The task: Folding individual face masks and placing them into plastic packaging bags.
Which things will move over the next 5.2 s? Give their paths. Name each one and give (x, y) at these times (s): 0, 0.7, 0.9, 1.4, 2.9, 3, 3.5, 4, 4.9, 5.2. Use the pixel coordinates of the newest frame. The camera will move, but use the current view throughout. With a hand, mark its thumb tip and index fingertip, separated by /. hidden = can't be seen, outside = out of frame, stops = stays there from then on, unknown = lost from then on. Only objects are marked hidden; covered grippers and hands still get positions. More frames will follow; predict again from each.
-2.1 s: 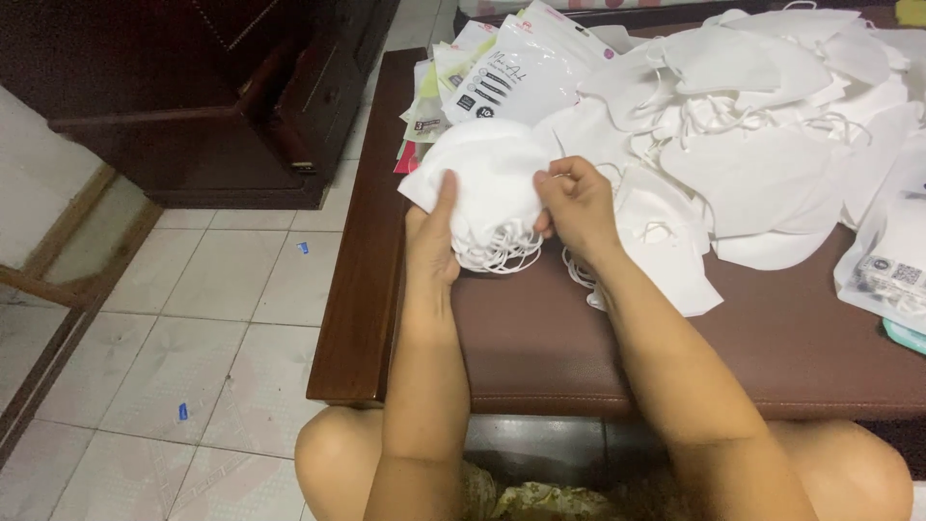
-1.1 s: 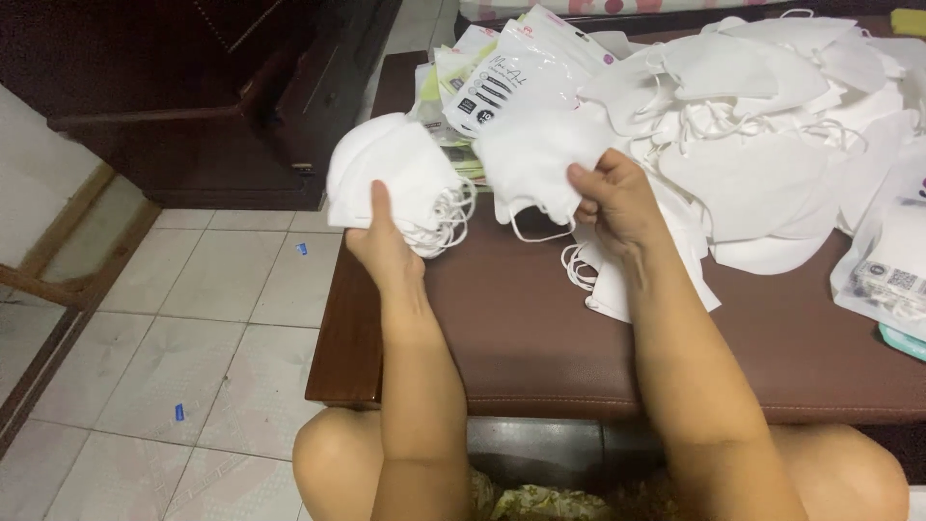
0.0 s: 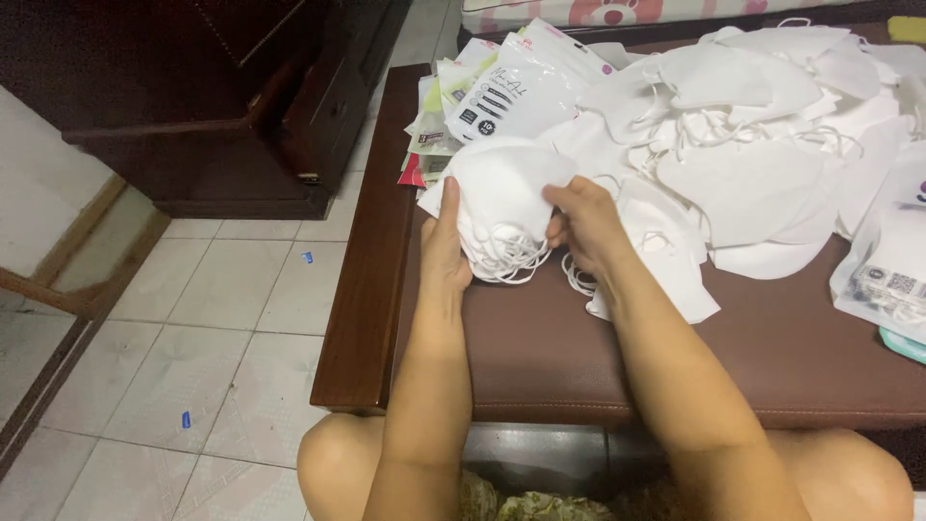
stack of folded white face masks: (492, 205) (533, 223) (510, 208) (513, 223) (507, 192) (502, 180) (545, 189) (555, 204) (559, 206) (522, 201)
white face mask: (663, 249) (663, 249) (663, 249) (672, 285) (694, 146) (667, 126) (563, 166) hidden hidden hidden
left hand: (462, 173)/(470, 186) (530, 215)/(472, 175) (505, 205)/(486, 187) (489, 227)/(493, 182) (495, 178)/(493, 164) (496, 161)/(482, 145) (518, 164)/(505, 164) (574, 195)/(553, 168) (570, 192)/(550, 170) (524, 183)/(507, 167)
right hand: (545, 187)/(552, 196) (694, 249)/(708, 240) (649, 298)/(689, 264) (629, 307)/(651, 272) (707, 120)/(706, 95) (703, 104)/(706, 82) (595, 153)/(622, 119) (591, 161)/(642, 135) (624, 157)/(636, 126) (552, 203)/(572, 135)

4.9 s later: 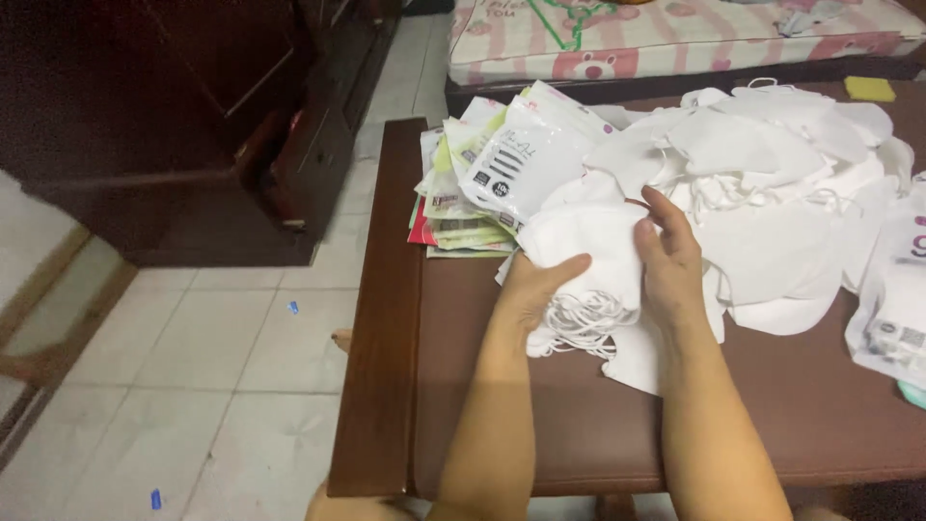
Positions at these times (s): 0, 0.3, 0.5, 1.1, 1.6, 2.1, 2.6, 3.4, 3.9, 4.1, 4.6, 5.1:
stack of folded white face masks: (582, 268) (548, 265) (547, 278) (563, 266) (570, 277) (574, 277) (555, 280) (559, 289) (555, 276) (558, 275) (550, 275) (551, 272)
left hand: (597, 257)/(568, 231) (551, 248)/(527, 229) (544, 255)/(511, 224) (519, 236)/(521, 221) (567, 254)/(551, 220) (588, 315)/(574, 237) (560, 248)/(534, 241) (557, 245)/(539, 229) (541, 235)/(535, 223) stops
right hand: (645, 221)/(652, 191) (577, 266)/(600, 205) (555, 299)/(555, 250) (568, 303)/(565, 276) (562, 303)/(566, 285) (564, 310)/(561, 290) (571, 286)/(581, 242) (582, 281)/(578, 246) (603, 276)/(595, 237) (608, 266)/(614, 212) (593, 272)/(585, 258) (585, 280)/(587, 256)

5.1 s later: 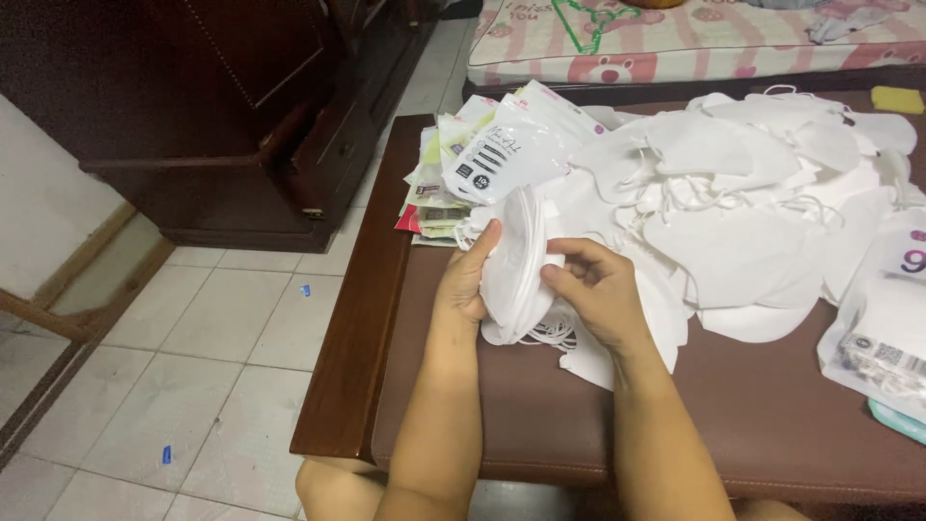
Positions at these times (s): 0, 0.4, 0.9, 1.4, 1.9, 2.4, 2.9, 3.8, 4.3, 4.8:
stack of folded white face masks: (515, 260) (518, 258) (516, 258) (517, 261) (519, 258) (518, 259) (521, 260) (524, 265) (524, 264) (549, 259)
left hand: (504, 225)/(508, 219) (501, 222)/(508, 217) (502, 224)/(505, 218) (504, 221)/(505, 213) (501, 222)/(502, 213) (503, 221)/(503, 210) (506, 223)/(503, 213) (517, 227)/(507, 212) (523, 227)/(511, 216) (559, 269)/(517, 200)
right hand: (543, 269)/(549, 246) (559, 258)/(558, 227) (546, 263)/(553, 242) (553, 259)/(554, 238) (555, 256)/(565, 215) (550, 264)/(555, 238) (561, 252)/(552, 239) (564, 252)/(562, 232) (574, 245)/(578, 212) (556, 275)/(567, 246)

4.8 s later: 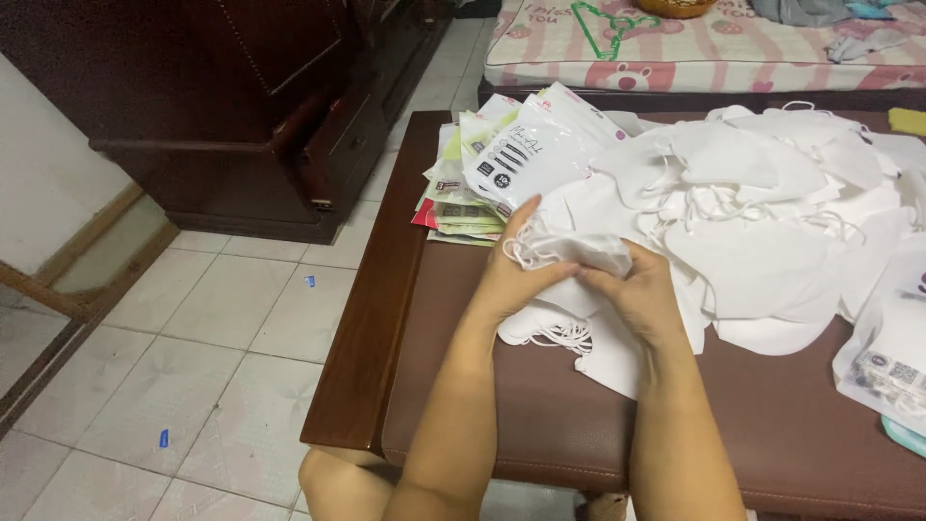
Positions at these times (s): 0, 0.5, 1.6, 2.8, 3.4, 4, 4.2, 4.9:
stack of folded white face masks: (569, 260) (619, 234) (545, 292) (637, 254) (623, 266) (590, 300) (569, 306) (530, 390)
plastic bag with red 9A MASK print: (537, 149) (537, 149) (548, 153) (468, 332) (449, 330) (440, 324) (444, 328) (465, 302)
left hand: (580, 271)/(539, 200) (517, 227)/(504, 211) (508, 152)/(485, 143) (449, 255)/(455, 236) (515, 369)/(517, 302) (500, 356)/(492, 324) (490, 338)/(494, 350) (510, 370)/(510, 344)
right hand: (573, 277)/(586, 248) (602, 243)/(625, 224) (559, 304)/(553, 279) (634, 264)/(655, 229) (621, 279)/(636, 238) (599, 311)/(598, 268) (583, 322)/(582, 276) (552, 377)/(515, 340)

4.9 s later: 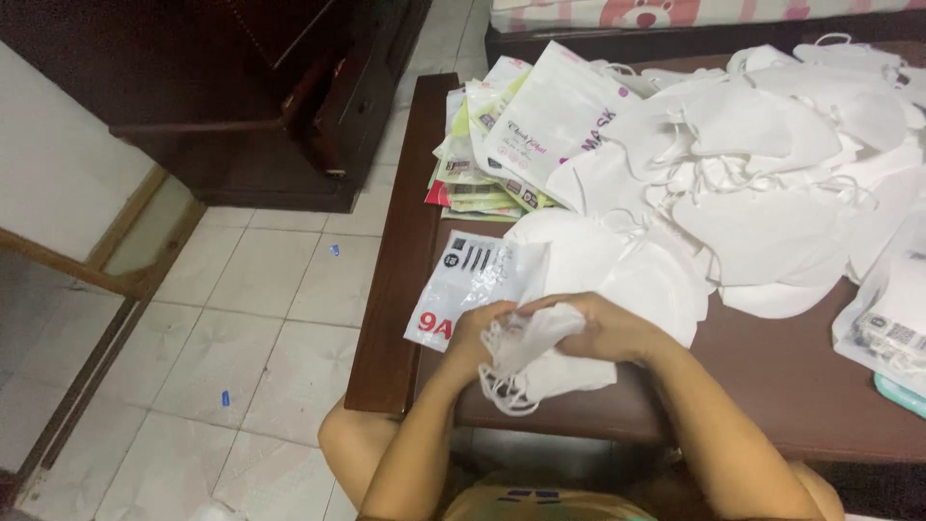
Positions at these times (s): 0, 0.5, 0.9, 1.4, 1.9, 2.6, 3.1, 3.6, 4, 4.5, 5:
stack of folded white face masks: (538, 362) (528, 387) (538, 395) (559, 308) (548, 295) hidden hidden hidden hidden hidden hidden
plastic bag with red 9A MASK print: (475, 289) (475, 293) (487, 309) (475, 279) (491, 290) (514, 308) (516, 365) (554, 311) (566, 313) (507, 348) (549, 340)
left hand: (522, 339)/(522, 315) (501, 335)/(510, 324) (449, 305)/(460, 286) (492, 303)/(489, 281) (527, 321)/(532, 300) (568, 352)/(581, 338) (539, 336)/(514, 270) (516, 284)/(507, 272) (480, 282)/(481, 281) (525, 326)/(537, 321) (515, 314)/(519, 305)
right hand: (558, 350)/(524, 317) (549, 373)/(520, 364) (556, 376)/(521, 350) (565, 312)/(572, 296) (546, 292)/(545, 304) (532, 297)/(534, 321) (527, 336)/(520, 327) (582, 289)/(587, 290) (637, 282)/(628, 293) (573, 266)/(566, 280) (602, 276)/(576, 284)

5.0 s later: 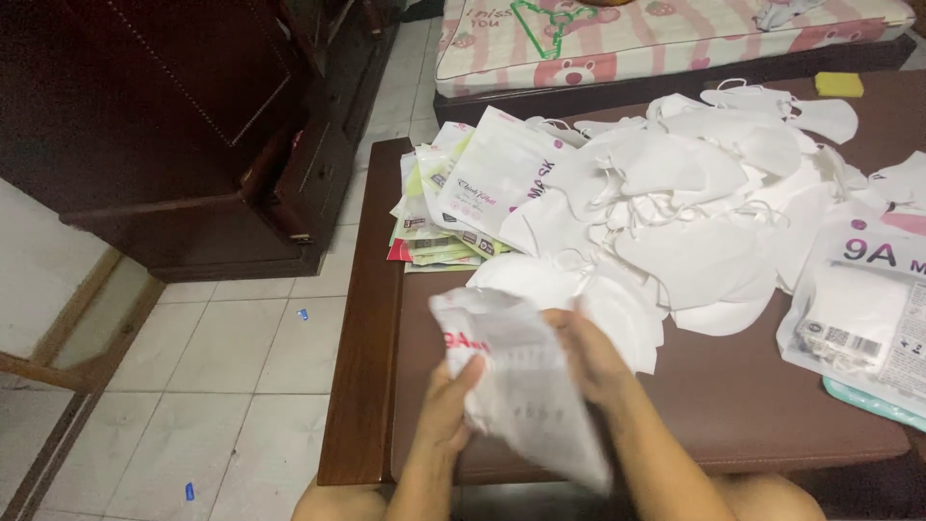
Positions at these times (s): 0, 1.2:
plastic bag with red 9A MASK print: (518, 384) (881, 297)
left hand: (481, 361)/(486, 351) (535, 347)/(530, 317)
right hand: (560, 313)/(537, 323) (897, 337)/outside

